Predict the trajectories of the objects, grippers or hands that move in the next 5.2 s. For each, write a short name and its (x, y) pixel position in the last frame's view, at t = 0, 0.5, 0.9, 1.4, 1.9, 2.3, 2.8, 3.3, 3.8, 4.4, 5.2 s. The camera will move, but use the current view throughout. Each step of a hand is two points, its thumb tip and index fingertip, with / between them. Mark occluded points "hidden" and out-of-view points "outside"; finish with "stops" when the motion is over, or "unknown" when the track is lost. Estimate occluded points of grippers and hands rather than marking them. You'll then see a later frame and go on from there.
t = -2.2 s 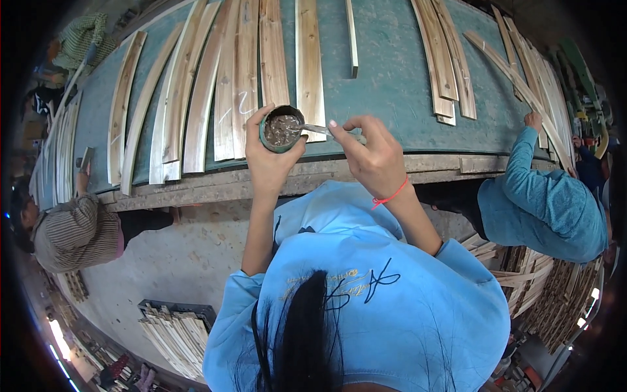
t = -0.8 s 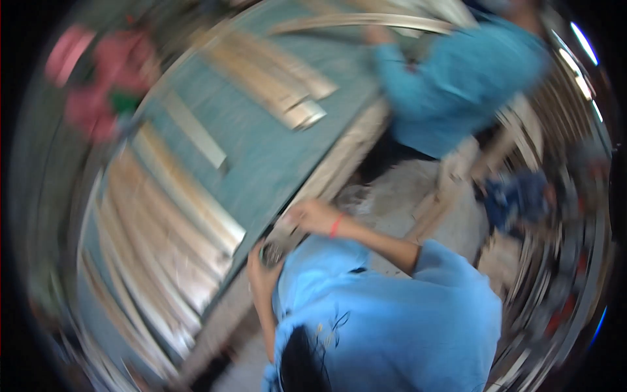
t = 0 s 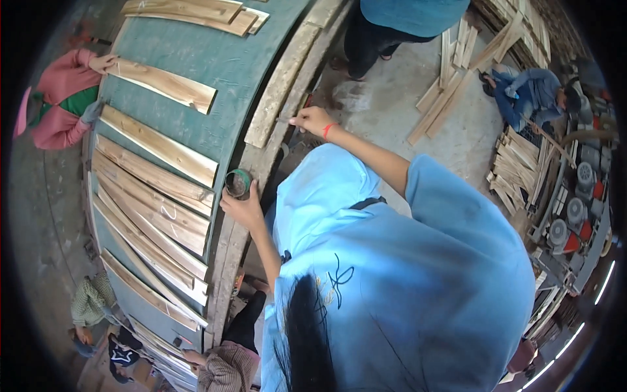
thin metal putty knife: (285, 120) (282, 124) (288, 124) (293, 125) (298, 115) (297, 115) (325, 118) (319, 121) hidden hidden (297, 115)
right hand: (289, 124)/(296, 129) (288, 124)/(296, 128) (296, 126)/(309, 130) (301, 127)/(311, 134) (302, 120)/(313, 130) (303, 115)/(313, 129) (325, 117)/(335, 129) (320, 123)/(328, 130) (310, 125)/(317, 130) (303, 125)/(313, 128) (300, 115)/(309, 130)

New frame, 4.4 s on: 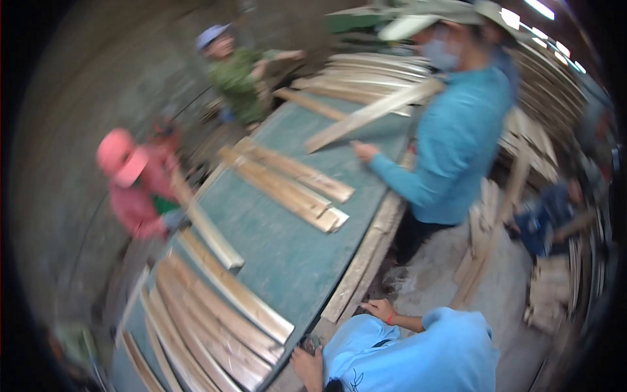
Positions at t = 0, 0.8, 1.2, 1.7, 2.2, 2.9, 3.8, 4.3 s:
thin metal putty knife: hidden (359, 298) (370, 291) (374, 300) (374, 303) (373, 308) (346, 309) (344, 309)
left hand: (321, 349)/(297, 350) (320, 351)/(298, 356) (318, 350)/(299, 356) (322, 349)/(307, 357) (323, 352)/(298, 354) (319, 351)/(300, 349) (305, 347)/(289, 344) (310, 347)/(294, 345)
right hand: (363, 307)/(370, 309) (361, 299)/(367, 311) (372, 295)/(374, 306) (377, 303)/(386, 314) (369, 302)/(379, 312) (376, 306)/(385, 316) (346, 310)/(350, 326) (347, 310)/(351, 328)

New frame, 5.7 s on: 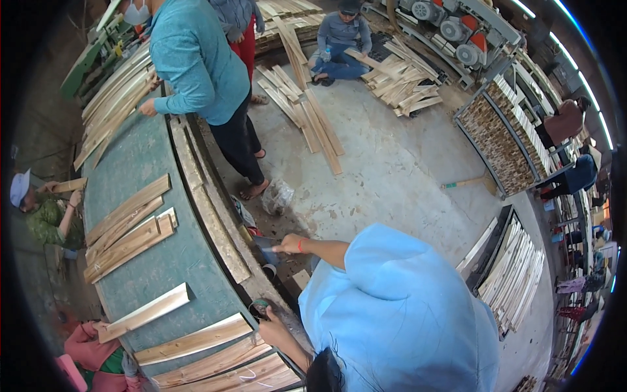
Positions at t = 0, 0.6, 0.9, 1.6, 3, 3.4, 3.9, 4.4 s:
thin metal putty knife: (267, 249) (263, 253) (256, 262) (267, 243) (268, 246) (263, 255) hidden hidden
left hand: (268, 306)/(268, 323) (269, 307)/(268, 324) (268, 307)/(268, 324) (272, 307)/(273, 321) (276, 305)/(265, 314) (275, 308)/(256, 316) stops
right hand: (270, 252)/(288, 256) (266, 253)/(283, 256) (259, 263)/(277, 263) (270, 245)/(288, 248) (269, 245)/(282, 246) (268, 252)/(270, 250) (258, 307)/(258, 302) (256, 301)/(255, 298)

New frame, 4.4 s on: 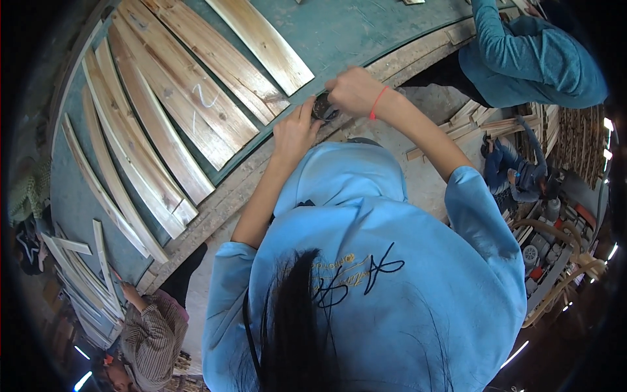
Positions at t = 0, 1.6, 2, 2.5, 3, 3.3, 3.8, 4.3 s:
thin metal putty knife: hidden (337, 111) (344, 89) (342, 61) (345, 60) (342, 63) (340, 58) (340, 54)
yellowish wooden slat chalked 5: (263, 37) (263, 37) (263, 37) (263, 37) (263, 37) (263, 37) outside (225, 20)
left hand: (321, 124)/(314, 97) (321, 128)/(313, 105) (319, 124)/(311, 103) (320, 126)/(312, 105) (301, 113)/(291, 95) (286, 67)/(251, 65) (281, 59)/(256, 68) (229, 91)/(259, 55)
right hand: (338, 102)/(342, 100) (349, 113)/(351, 110) (331, 92)/(331, 91) (348, 58)/(349, 63) (355, 65)/(354, 68) (353, 67)/(353, 70) (351, 62)/(350, 66) (351, 57)/(352, 64)

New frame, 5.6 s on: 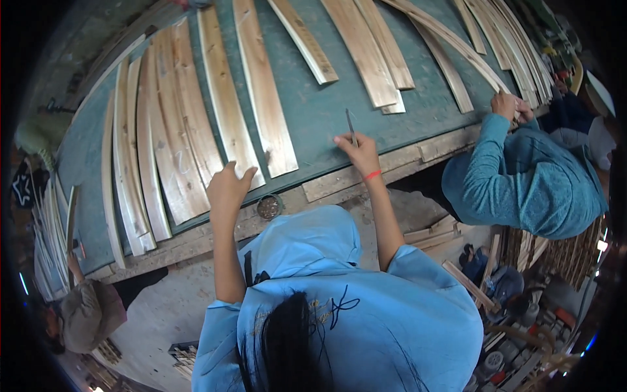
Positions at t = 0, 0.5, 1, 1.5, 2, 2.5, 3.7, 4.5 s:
thin metal putty knife: (351, 127) (349, 124) (371, 120) (336, 132) (275, 189) (260, 205) (257, 213) (277, 173)
brown knotted wooden slat with saw marks: (305, 39) (305, 39) (310, 79) (294, 121) (221, 221) (204, 231) (208, 236) (179, 178)
left hand: (255, 169)/(233, 168) (247, 198)/(231, 194) (310, 129)/(296, 126) (267, 153)/(264, 161) (234, 205)/(241, 195) (221, 214)/(228, 201) (218, 216)/(226, 204) (216, 257)/(215, 246)
right hand: (337, 139)/(339, 142) (344, 122)/(347, 119) (356, 126)/(357, 127) (349, 140)/(343, 139) (294, 190)/(291, 182) (281, 200)/(278, 195) (280, 210)/(274, 205) (287, 183)/(285, 181)

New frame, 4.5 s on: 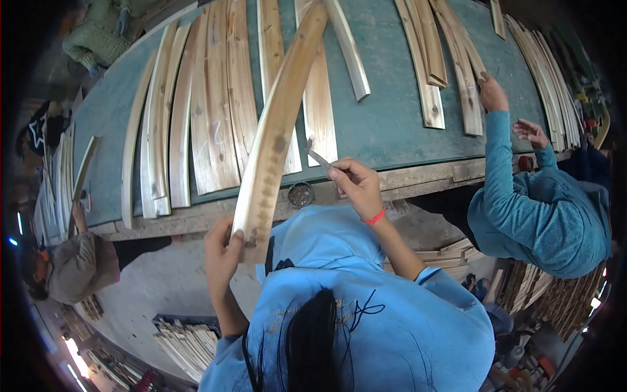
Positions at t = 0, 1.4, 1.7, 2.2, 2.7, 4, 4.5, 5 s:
thin metal putty knife: (321, 161) (313, 130) (315, 131) (318, 135) (306, 133) (264, 186) (340, 163) (338, 169)
brown knotted wooden slat with saw marks: (277, 122) (272, 136) (272, 137) (259, 183) (276, 141) (204, 155) (203, 100) (204, 107)
pale wooden slat with chalk line: (348, 47) (348, 47) (348, 47) (348, 47) (348, 47) (348, 47) (348, 47) (272, 78)
left hand: (239, 233)/(240, 222) (232, 284)/(199, 271) (233, 284)/(203, 275) (218, 280)/(192, 289) (229, 281)/(200, 287) (245, 264)/(223, 255) (229, 181)/(204, 182) (295, 155)/(271, 150)
right hand: (330, 173)/(328, 171) (283, 149)/(283, 147) (286, 148)/(281, 143) (309, 125)/(299, 131) (288, 143)/(281, 147) (255, 200)/(257, 186) (324, 181)/(325, 172) (317, 178)/(315, 170)

